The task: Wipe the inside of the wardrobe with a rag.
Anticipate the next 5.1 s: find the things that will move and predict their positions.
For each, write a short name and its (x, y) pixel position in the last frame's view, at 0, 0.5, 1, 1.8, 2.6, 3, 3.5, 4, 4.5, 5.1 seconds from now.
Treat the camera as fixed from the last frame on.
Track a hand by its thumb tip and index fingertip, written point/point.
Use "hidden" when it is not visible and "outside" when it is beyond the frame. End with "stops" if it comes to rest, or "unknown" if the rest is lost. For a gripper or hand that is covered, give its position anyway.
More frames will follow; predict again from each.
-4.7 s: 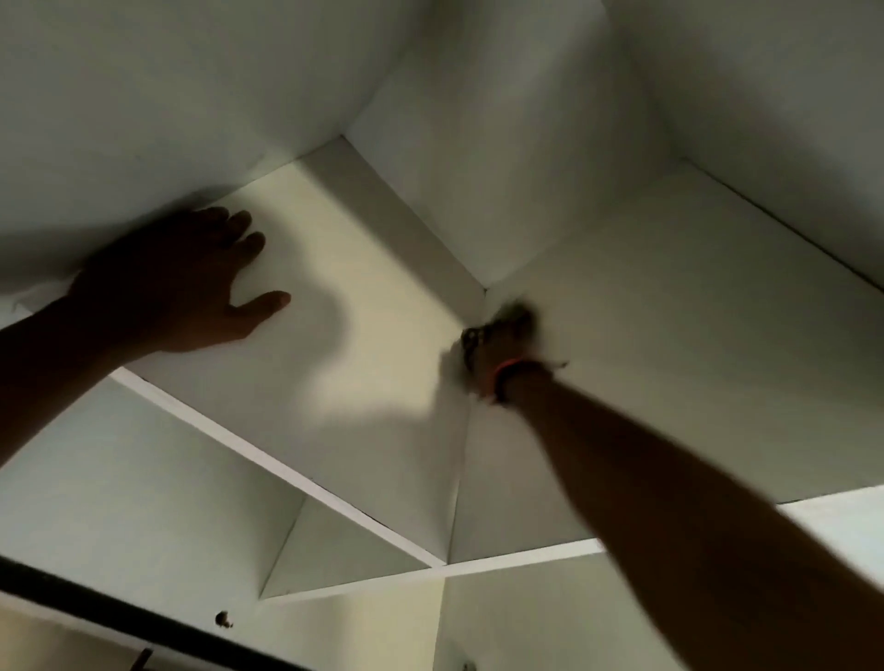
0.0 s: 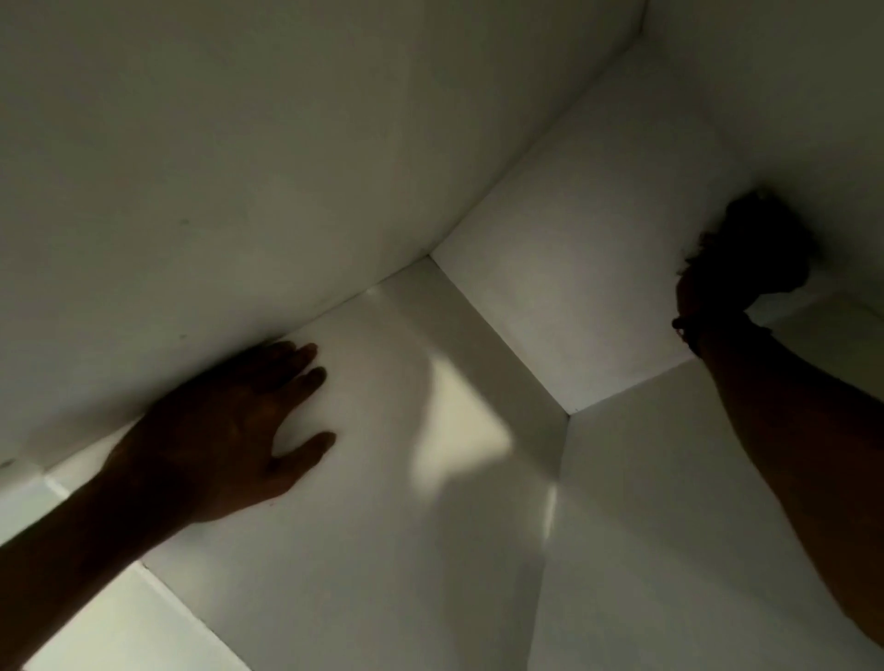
striped brown and black rag: hidden hidden (459, 291) (325, 447) outside (250, 594) (294, 507) (304, 408) (378, 445) (391, 527)

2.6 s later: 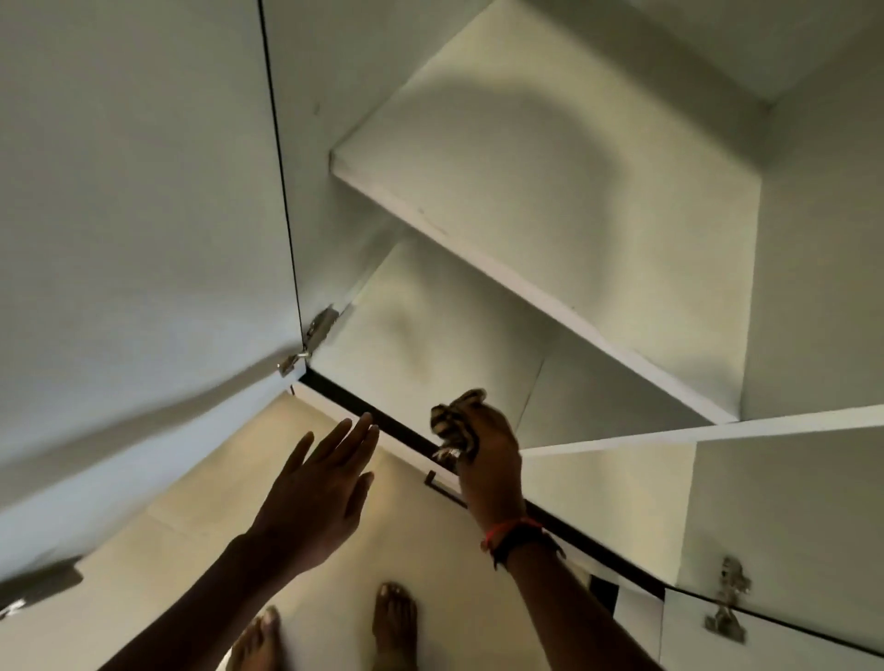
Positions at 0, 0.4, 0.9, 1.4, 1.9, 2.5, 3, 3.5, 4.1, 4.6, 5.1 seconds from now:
striped brown and black rag: (457, 425) (456, 337) (463, 289) (443, 212) (518, 232) (548, 299) (414, 264) (343, 331) (457, 369) (434, 260) (464, 213)
left hand: (370, 469)/(369, 436) (406, 426)/(400, 389) (411, 370)/(407, 332) (415, 359)/(411, 315) (416, 353)/(408, 308) (410, 360)/(402, 324) (319, 392)/(334, 352) (290, 394)/(310, 353) (355, 384)/(355, 350) (390, 350)/(374, 312) (391, 347)/(375, 309)
right hand: (470, 433)/(456, 404) (476, 387)/(468, 337) (449, 315)/(462, 296) (437, 229)/(433, 207) (482, 233)/(503, 223) (512, 293)/(536, 290) (384, 288)/(404, 262) (325, 375)/(323, 354) (444, 397)/(444, 370) (427, 284)/(429, 261) (447, 241)/(455, 215)

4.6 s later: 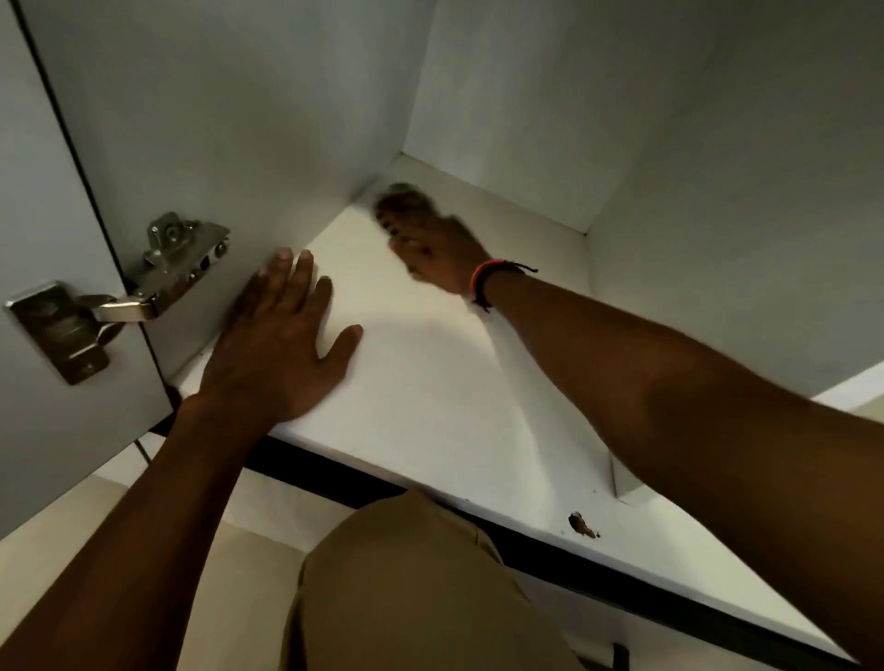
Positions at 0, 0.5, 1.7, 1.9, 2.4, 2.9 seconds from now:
striped brown and black rag: (403, 210) (429, 173) (459, 290) (309, 265) (558, 377) (285, 307)
left hand: (355, 327)/(317, 281) (355, 323)/(319, 277) (168, 394)/(218, 297) (153, 384)/(187, 281) (166, 346)/(182, 207) outside
right hand: (399, 246)/(395, 222) (414, 214)/(417, 187) (408, 325)/(435, 298) (258, 333)/(273, 288) (511, 416)/(523, 378) (223, 263)/(213, 241)

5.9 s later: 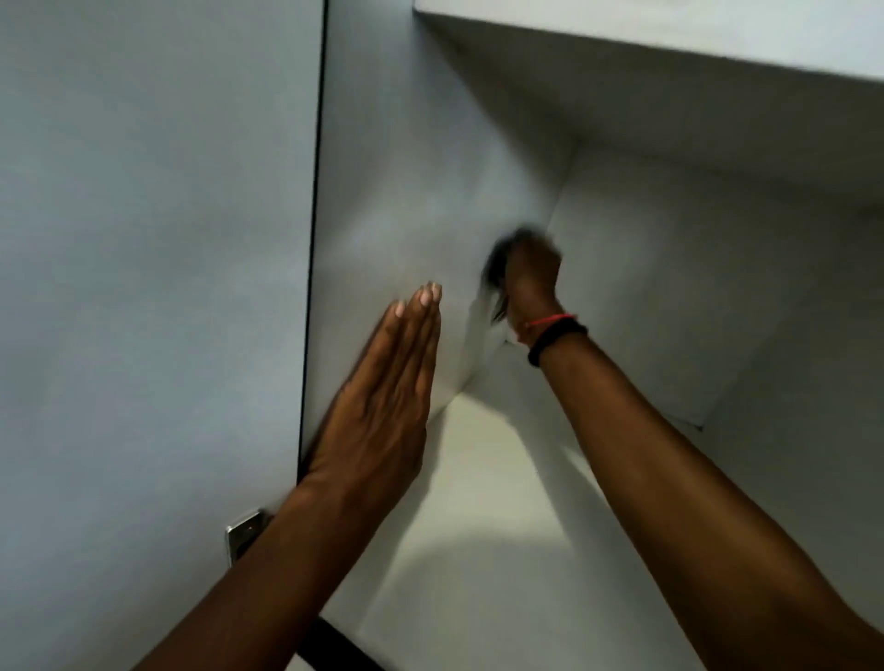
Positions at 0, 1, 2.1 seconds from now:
striped brown and black rag: (508, 263) (408, 468) (832, 556)
left hand: (429, 394)/(433, 303) (289, 576)/(321, 416) (394, 479)/(409, 391)
right hand: (513, 231)/(501, 230) (377, 481)/(349, 489) outside/(871, 654)

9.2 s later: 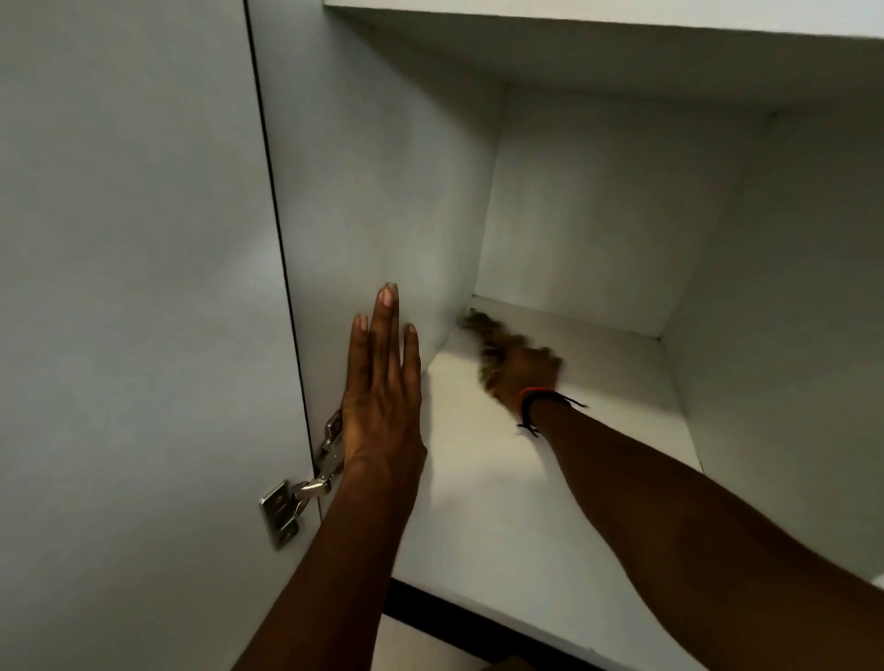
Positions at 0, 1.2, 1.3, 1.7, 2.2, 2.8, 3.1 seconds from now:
striped brown and black rag: (495, 349) (567, 543) (577, 552) outside (811, 497) (883, 445) (871, 430)
left hand: (418, 405)/(408, 306) (488, 483)/(500, 427) (540, 518)/(534, 473) (598, 527)/(557, 485) outside (875, 576)/(798, 495) outside/(809, 495)
right hand: (493, 359)/(501, 348) (571, 588)/(558, 534) (583, 615)/(563, 555) outside (815, 511)/(822, 481) (883, 457)/outside (857, 431)/outside

